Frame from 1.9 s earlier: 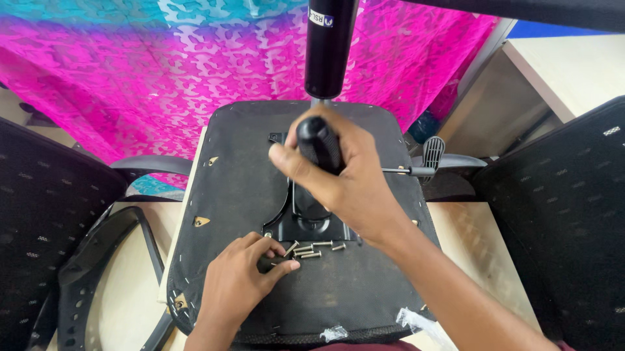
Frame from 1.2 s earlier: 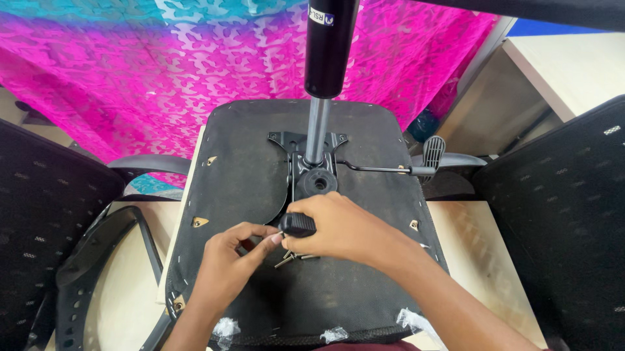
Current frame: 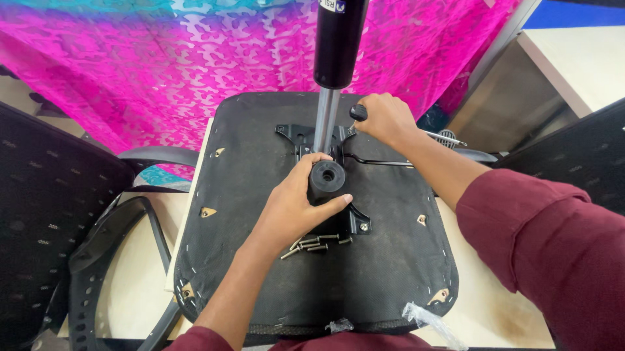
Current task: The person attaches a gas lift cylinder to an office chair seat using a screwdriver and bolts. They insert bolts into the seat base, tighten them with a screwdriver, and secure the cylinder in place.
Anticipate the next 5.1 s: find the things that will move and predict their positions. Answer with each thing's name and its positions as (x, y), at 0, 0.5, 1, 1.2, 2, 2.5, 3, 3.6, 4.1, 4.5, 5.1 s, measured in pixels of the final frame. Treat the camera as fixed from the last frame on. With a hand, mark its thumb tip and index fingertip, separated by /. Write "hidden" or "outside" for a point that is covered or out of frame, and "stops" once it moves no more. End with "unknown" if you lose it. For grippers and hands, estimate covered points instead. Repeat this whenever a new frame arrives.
black-handled screwdriver: (357, 114) (355, 121) (356, 125) (365, 96) (394, 80) (390, 84) (379, 80) (379, 81) (371, 83) stops
right hand: (360, 126)/(359, 114) (357, 131)/(358, 118) (358, 138)/(353, 121) (357, 106)/(368, 93) (405, 42)/(420, 31) (402, 47)/(412, 32) (394, 36)/(400, 10) (386, 40)/(400, 10) (374, 43)/(380, 28) (383, 43)/(391, 19) (383, 43)/(389, 25)

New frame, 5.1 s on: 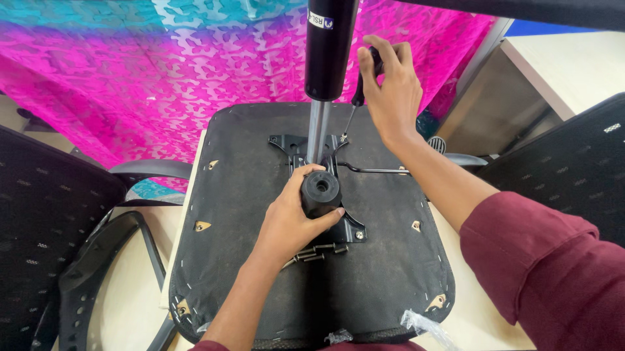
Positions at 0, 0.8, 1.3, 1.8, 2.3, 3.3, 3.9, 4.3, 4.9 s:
left hand: (341, 214)/(320, 170) (340, 214)/(320, 171) (342, 194)/(323, 175) (355, 178)/(342, 186) (351, 173)/(339, 188) stops

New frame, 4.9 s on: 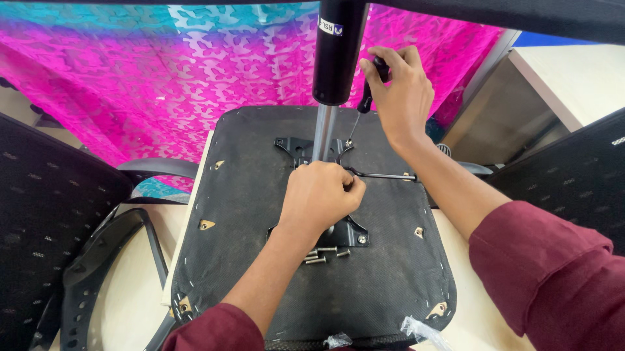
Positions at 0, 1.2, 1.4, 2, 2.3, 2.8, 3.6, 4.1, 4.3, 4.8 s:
right hand: (368, 64)/(375, 48) (369, 63)/(374, 39) (368, 63)/(376, 40) (366, 65)/(373, 48) (366, 67)/(371, 46) (366, 64)/(370, 41) (365, 65)/(368, 44) (364, 64)/(366, 43) (362, 65)/(365, 50) (362, 61)/(365, 39)

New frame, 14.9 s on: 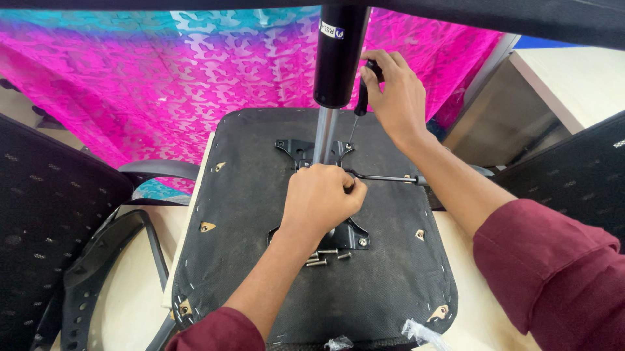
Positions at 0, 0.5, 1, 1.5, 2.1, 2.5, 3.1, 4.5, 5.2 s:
right hand: (364, 71)/(366, 55) (369, 72)/(369, 56) (370, 68)/(368, 51) (377, 67)/(375, 52) (373, 70)/(374, 51) (373, 67)/(373, 49) (367, 73)/(369, 56) (364, 70)/(362, 49) (357, 71)/(362, 56)

